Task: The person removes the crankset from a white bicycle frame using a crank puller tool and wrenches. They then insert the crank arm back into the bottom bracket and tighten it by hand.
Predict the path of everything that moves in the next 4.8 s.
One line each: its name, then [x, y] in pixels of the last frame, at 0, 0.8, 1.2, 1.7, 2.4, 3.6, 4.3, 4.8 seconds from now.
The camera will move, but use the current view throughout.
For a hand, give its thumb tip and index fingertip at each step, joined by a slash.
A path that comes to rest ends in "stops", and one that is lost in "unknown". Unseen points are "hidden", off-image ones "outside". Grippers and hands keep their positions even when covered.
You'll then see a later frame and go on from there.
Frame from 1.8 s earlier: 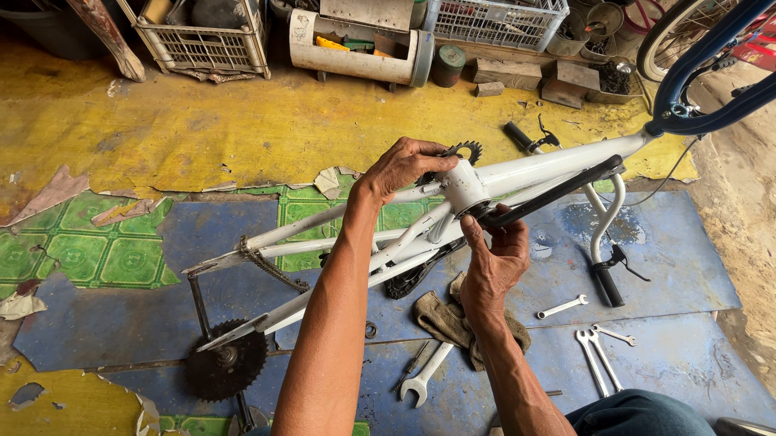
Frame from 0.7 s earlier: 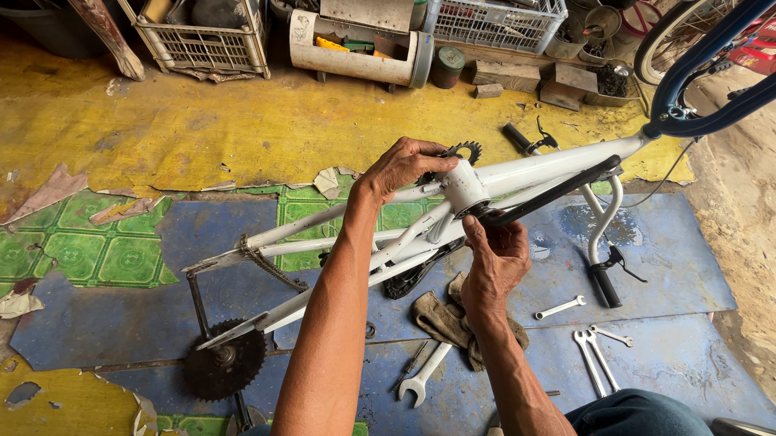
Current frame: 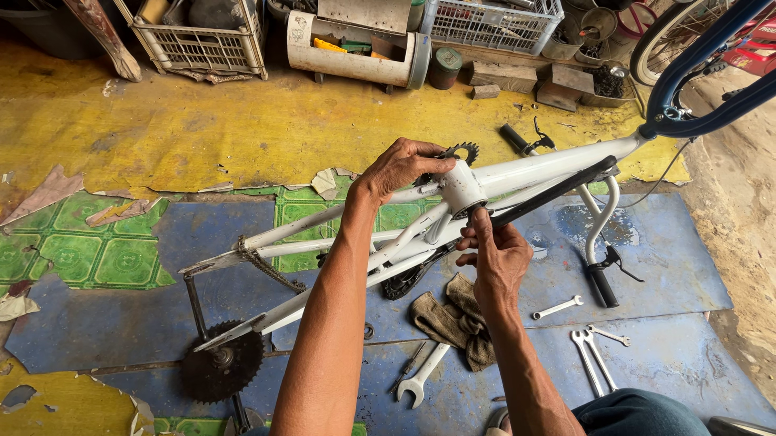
right hand: [479, 214]/[474, 224] [475, 217]/[477, 216] [489, 212]/[476, 221] [479, 220]/[479, 220] [475, 217]/[478, 214] [470, 220]/[477, 216] [483, 217]/[484, 217] [474, 224]/[494, 212]

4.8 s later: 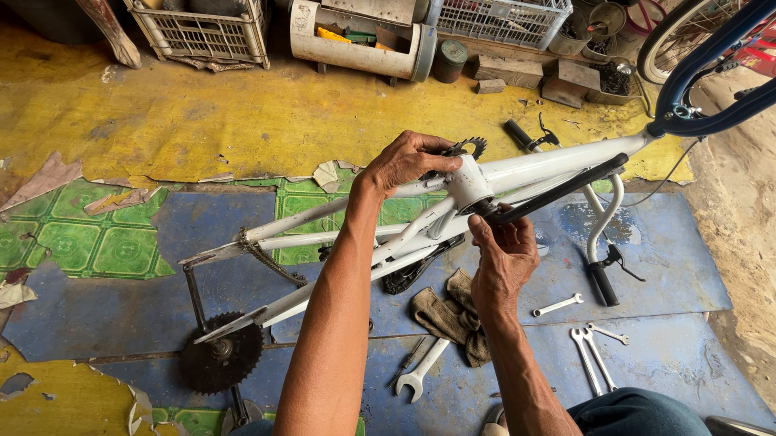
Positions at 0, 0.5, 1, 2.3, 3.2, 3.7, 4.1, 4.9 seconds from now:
right hand: [478, 220]/[498, 208] [479, 218]/[493, 211] [478, 219]/[495, 210] [476, 218]/[494, 208] [467, 218]/[488, 218] [481, 213]/[487, 220] [479, 210]/[476, 222] [480, 220]/[501, 215]

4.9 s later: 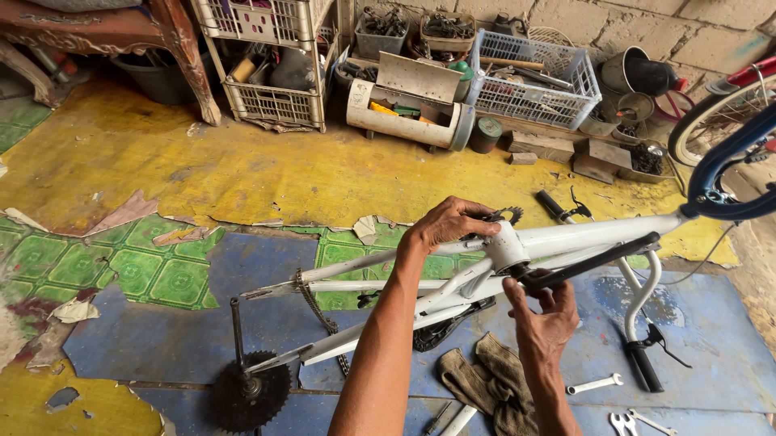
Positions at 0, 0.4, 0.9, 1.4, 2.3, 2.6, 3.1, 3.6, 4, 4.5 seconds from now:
dirty brown rag: [489, 383] [489, 383] [489, 383] [494, 386] [464, 398] [459, 397] [480, 396] stops
right hand: [513, 284]/[534, 280] [524, 280]/[535, 280] [546, 301]/[542, 300] [492, 393]/[512, 362] [463, 397]/[471, 395] [456, 360]/[470, 362] [522, 276]/[509, 290] [498, 278]/[526, 276] [508, 275]/[518, 281] [506, 280]/[521, 281]

